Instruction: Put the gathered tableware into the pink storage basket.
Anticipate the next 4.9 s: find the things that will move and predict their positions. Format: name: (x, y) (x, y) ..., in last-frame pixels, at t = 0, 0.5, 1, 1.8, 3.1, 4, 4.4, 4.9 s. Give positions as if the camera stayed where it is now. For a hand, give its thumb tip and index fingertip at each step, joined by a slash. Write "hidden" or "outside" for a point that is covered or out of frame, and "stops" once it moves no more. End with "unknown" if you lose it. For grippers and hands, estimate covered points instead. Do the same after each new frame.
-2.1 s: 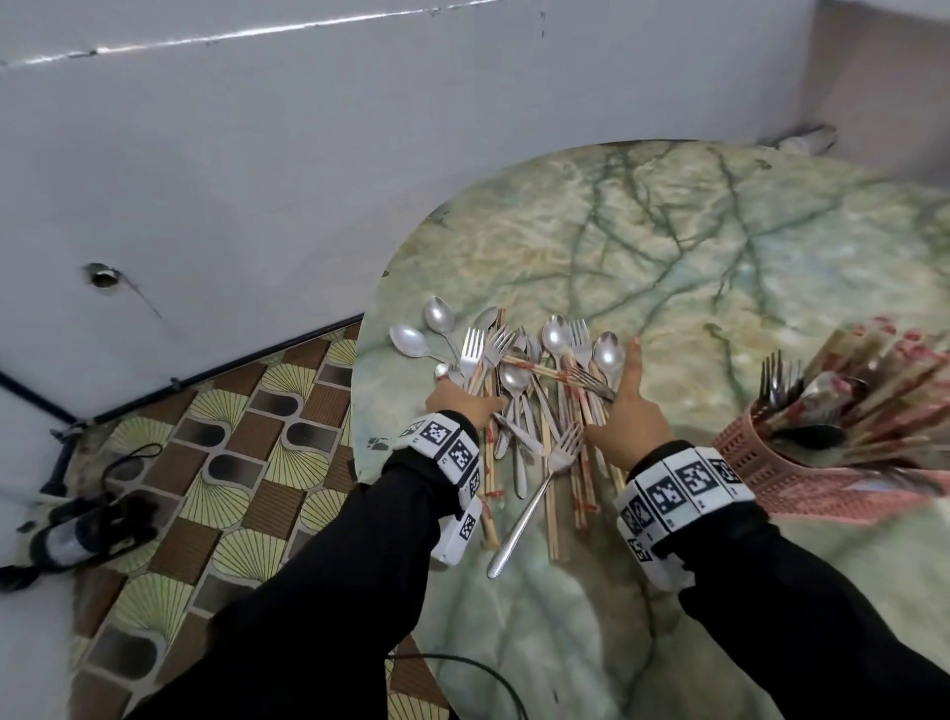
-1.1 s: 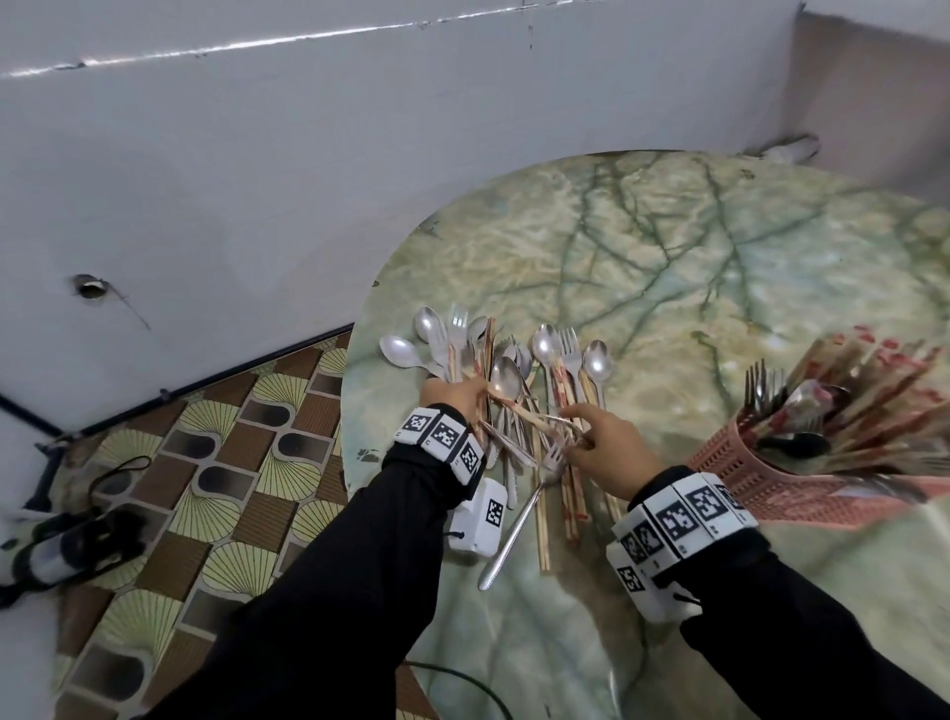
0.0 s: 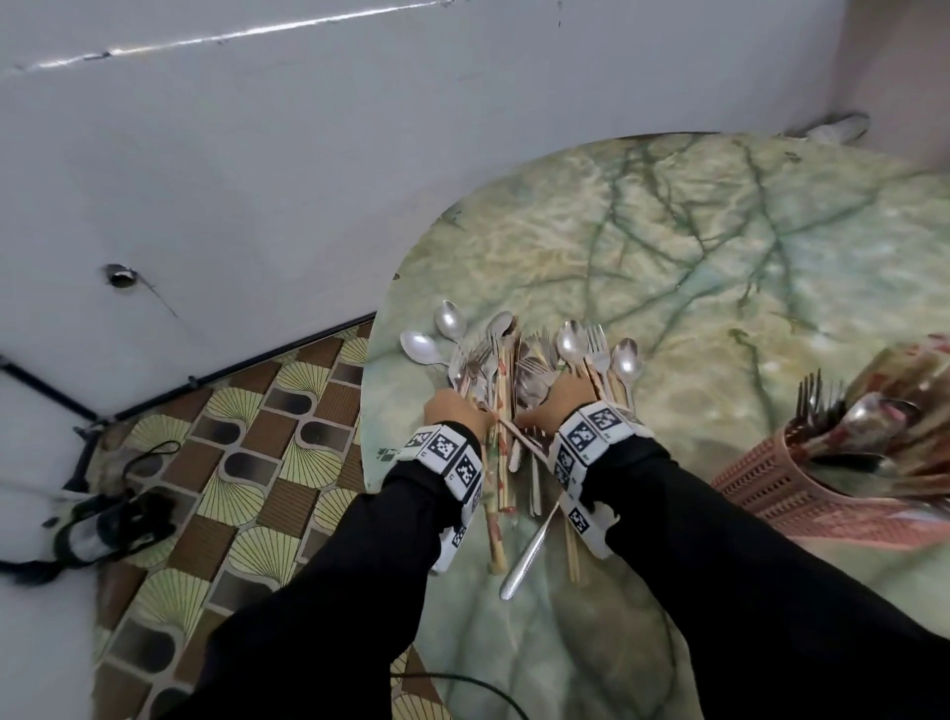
bundle of forks, spoons and chopsticks: (475, 383) (491, 378) (488, 373) (560, 282) outside outside outside outside
bundle of forks, spoons and chopsticks: (546, 386) (555, 381) (576, 368) (667, 311) outside outside outside outside
left hand: (496, 411)/(465, 411) (518, 408)/(492, 413) (505, 396)/(490, 401) (577, 309)/(599, 295) outside outside outside outside
right hand: (513, 415)/(544, 406) (536, 410)/(547, 413) (553, 398)/(561, 400) (644, 313)/(632, 303) outside outside outside outside

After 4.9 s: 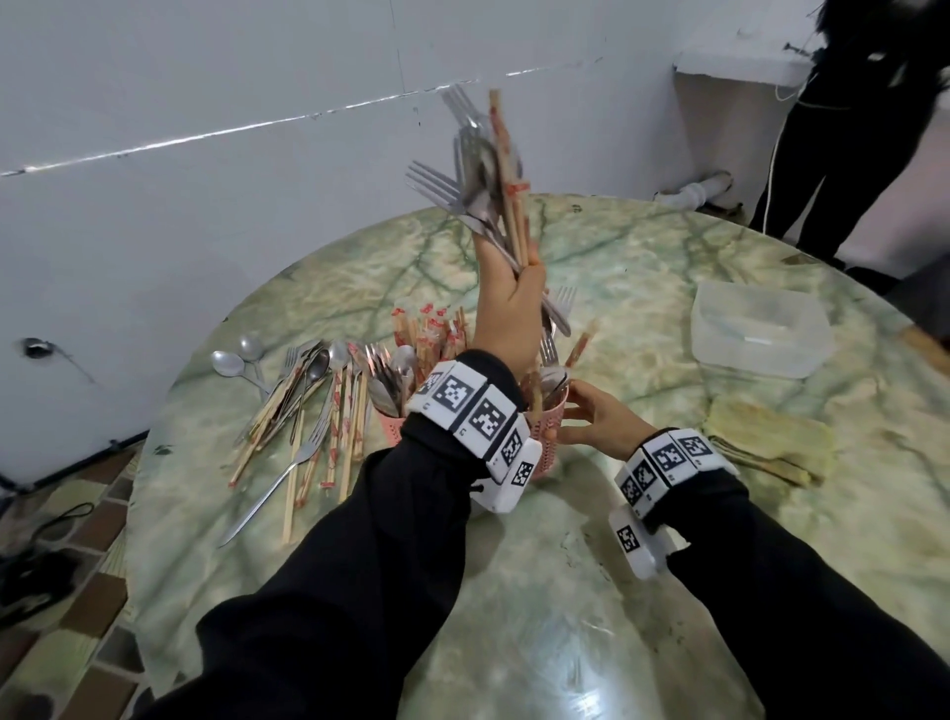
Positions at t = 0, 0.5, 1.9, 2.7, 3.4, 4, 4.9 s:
bundle of forks, spoons and chopsticks: (502, 223) (511, 213) (550, 364) hidden hidden hidden hidden
bundle of chopsticks, spoons and a fork: hidden hidden hidden hidden (236, 395) (273, 392) (285, 382)
bundle of wrapped chopsticks and cutlery: hidden hidden hidden hidden (306, 420) (334, 388) (331, 378)
left hand: (532, 263)/(525, 210) (536, 264)/(532, 211) (594, 414)/(517, 290) (597, 405)/(557, 312) (271, 442)/(269, 431) (284, 409)/(266, 412) (291, 416)/(281, 413)
right hand: (549, 441)/(541, 394) (549, 441)/(541, 394) (529, 423)/(543, 358) (529, 422)/(561, 346) (323, 502)/(349, 468) (321, 407)/(368, 397) (338, 406)/(344, 410)

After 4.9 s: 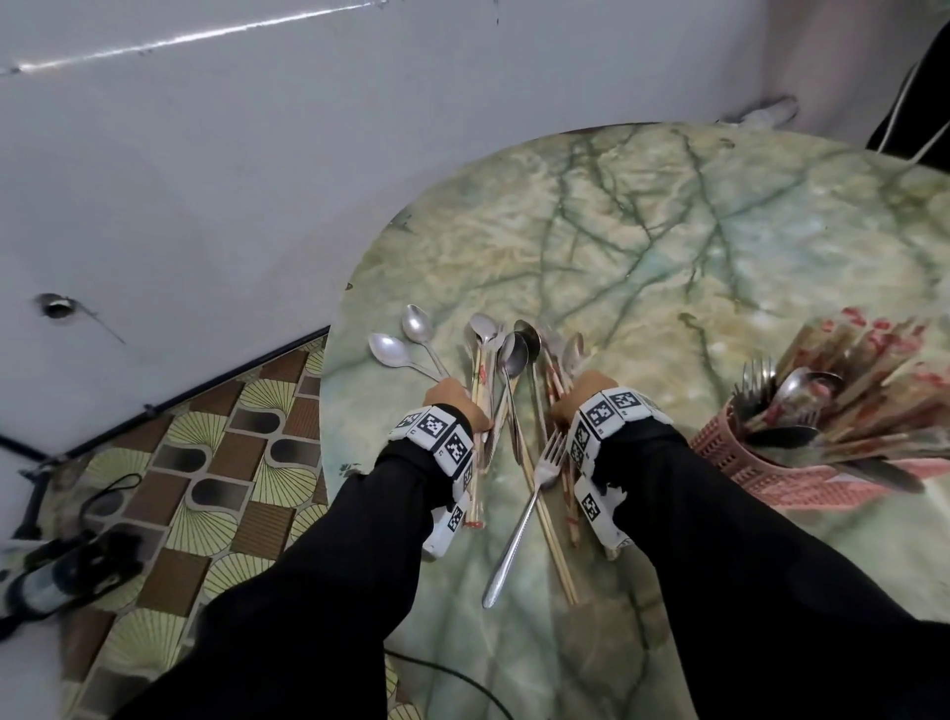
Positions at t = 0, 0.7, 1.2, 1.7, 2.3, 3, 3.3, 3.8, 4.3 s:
bundle of chopsticks, spoons and a fork: (479, 379) (478, 379) (470, 366) (491, 287) (553, 365) (567, 368) (520, 363) (476, 378) (475, 388)
bundle of wrapped chopsticks and cutlery: (561, 379) (578, 375) (585, 359) (610, 299) (634, 351) (627, 391) (584, 394) (569, 426) (606, 396)
left hand: (493, 421)/(468, 414) (472, 422)/(469, 428) (458, 397)/(457, 394) (497, 329)/(521, 317) (553, 383)/(543, 374) (555, 377)/(543, 389) (545, 376)/(512, 399) (485, 409)/(467, 416) (472, 431)/(479, 435)
right hand: (558, 411)/(565, 416) (577, 406)/(584, 416) (581, 396)/(574, 388) (594, 321)/(582, 323) (609, 370)/(606, 378) (604, 407)/(600, 415) (564, 425)/(564, 412) (536, 456)/(564, 459) (571, 413)/(578, 410)

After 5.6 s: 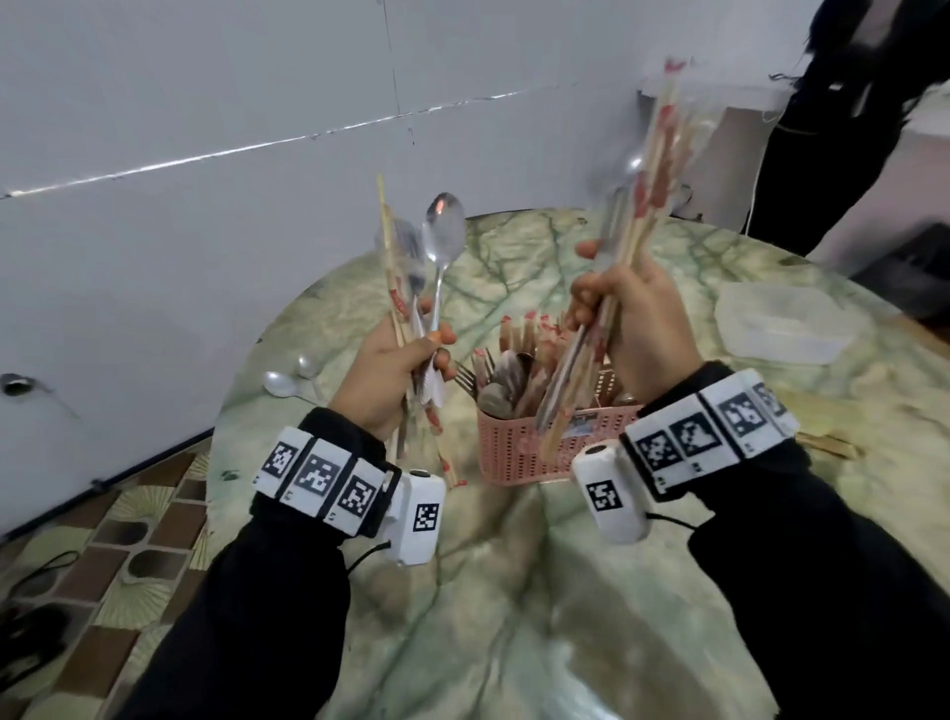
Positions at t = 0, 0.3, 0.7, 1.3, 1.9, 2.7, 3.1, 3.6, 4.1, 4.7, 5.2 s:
bundle of chopsticks, spoons and a fork: (419, 319) (509, 316) (565, 284) (579, 274) (554, 280) (558, 275) (545, 274) (555, 275) (554, 282) (557, 286) (569, 291)
bundle of wrapped chopsticks and cutlery: (620, 267) (776, 255) (787, 236) (697, 271) (654, 358) (654, 358) (654, 358) (654, 358) hidden hidden hidden
wrapped pair of chopsticks: hidden hidden hidden hidden (634, 380) (634, 380) (634, 380) (634, 380) (642, 338) (714, 359) (658, 378)
left hand: (435, 335)/(439, 305) (519, 341)/(524, 319) (588, 293)/(597, 306) (599, 284)/(611, 303) (575, 295)/(579, 301) (574, 282)/(590, 280) (567, 280)/(562, 284) (568, 284)/(583, 289) (569, 288)/(583, 292) (569, 290)/(584, 298) (585, 303)/(603, 294)
right hand: (583, 286)/(580, 256) (700, 251)/(714, 231) (698, 239)/(714, 229) (623, 294)/(628, 278) (637, 385)/(634, 278) (602, 384)/(622, 333) (608, 373)/(619, 316) (644, 358)/(689, 292) (676, 353)/(676, 355) (770, 310)/(745, 305) (661, 350)/(707, 247)

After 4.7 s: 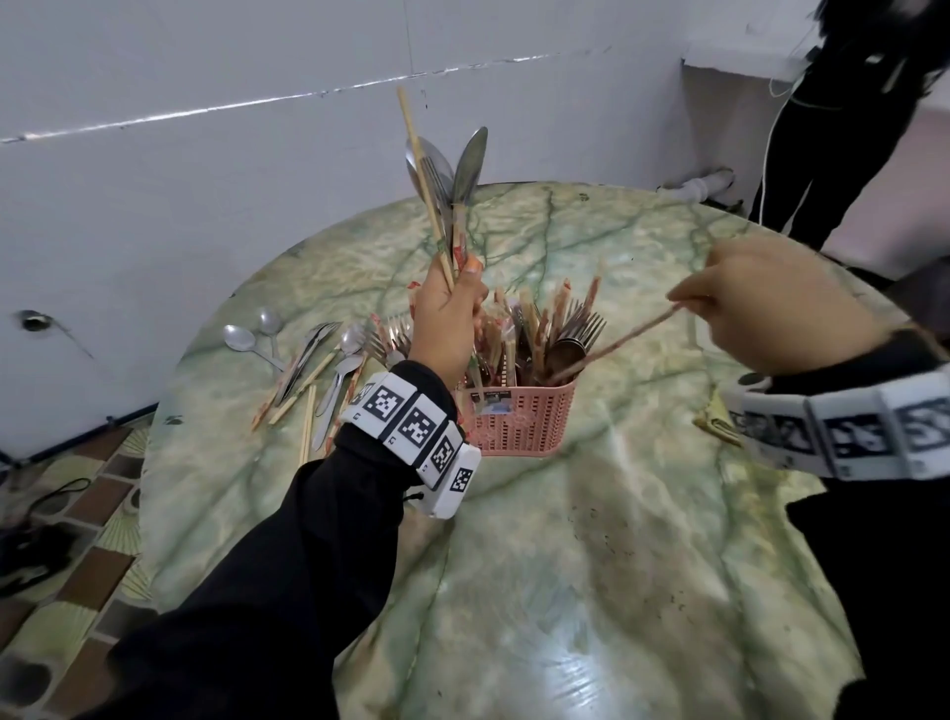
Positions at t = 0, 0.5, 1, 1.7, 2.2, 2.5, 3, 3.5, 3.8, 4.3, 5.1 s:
bundle of chopsticks, spoons and a fork: (453, 252) (465, 260) (483, 253) (555, 221) (548, 246) (540, 293) (553, 322) (563, 324) hidden hidden hidden
wrapped pair of chopsticks: (616, 344) (566, 361) hidden hidden hidden hidden hidden hidden hidden hidden hidden
left hand: (469, 259)/(479, 267) (485, 274)/(499, 265) (503, 268)/(512, 272) (576, 256)/(586, 228) (564, 273)/(566, 246) (553, 325)/(547, 302) (596, 360)/(554, 309) (608, 331)/(572, 270) (588, 321)/(546, 260) (577, 360)/(555, 280) (374, 377)/(382, 361)
right hand: (683, 296)/(664, 290) (570, 331)/(631, 223) (526, 351)/(547, 307) (541, 344)/(545, 310) (539, 350)/(538, 312) (550, 368)/(539, 318) (557, 380)/(525, 322) (549, 392)/(538, 316) (537, 381)/(538, 318) (538, 392)/(541, 327) (517, 484)/(526, 492)

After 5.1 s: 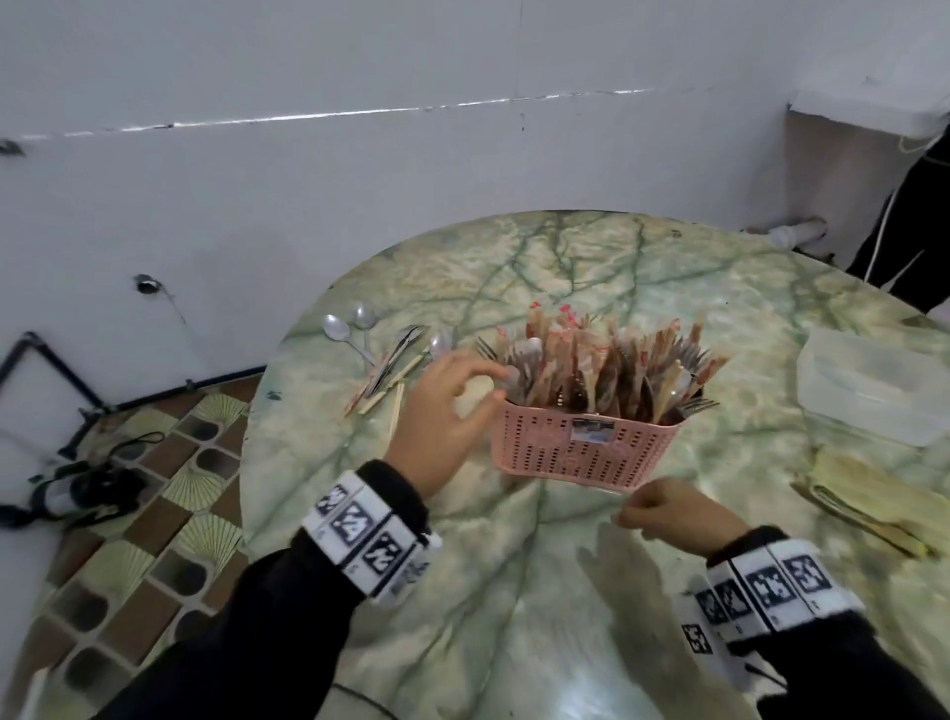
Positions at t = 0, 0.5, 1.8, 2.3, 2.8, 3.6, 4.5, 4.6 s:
bunch of spoons and forks: (380, 365) (380, 365) (385, 348) (388, 350) (397, 368) (397, 339) (480, 357) (492, 362)
bunch of spoons and chopsticks: (415, 405) (415, 405) (417, 371) (432, 367) (431, 376) (440, 377) (745, 302) (750, 302)
left hand: (508, 389)/(515, 375) (349, 377)/(333, 370) (393, 371)/(372, 367) (384, 374)/(380, 374) (390, 375)/(385, 390) (387, 355)/(393, 359) (541, 412)/(495, 362) (553, 420)/(499, 365)
right hand: (612, 516)/(619, 526) (392, 422)/(443, 407) (397, 370)/(427, 374) (412, 377)/(436, 374) (411, 387)/(421, 396) (428, 383)/(421, 377) (705, 312)/(709, 301) (706, 310)/(707, 303)

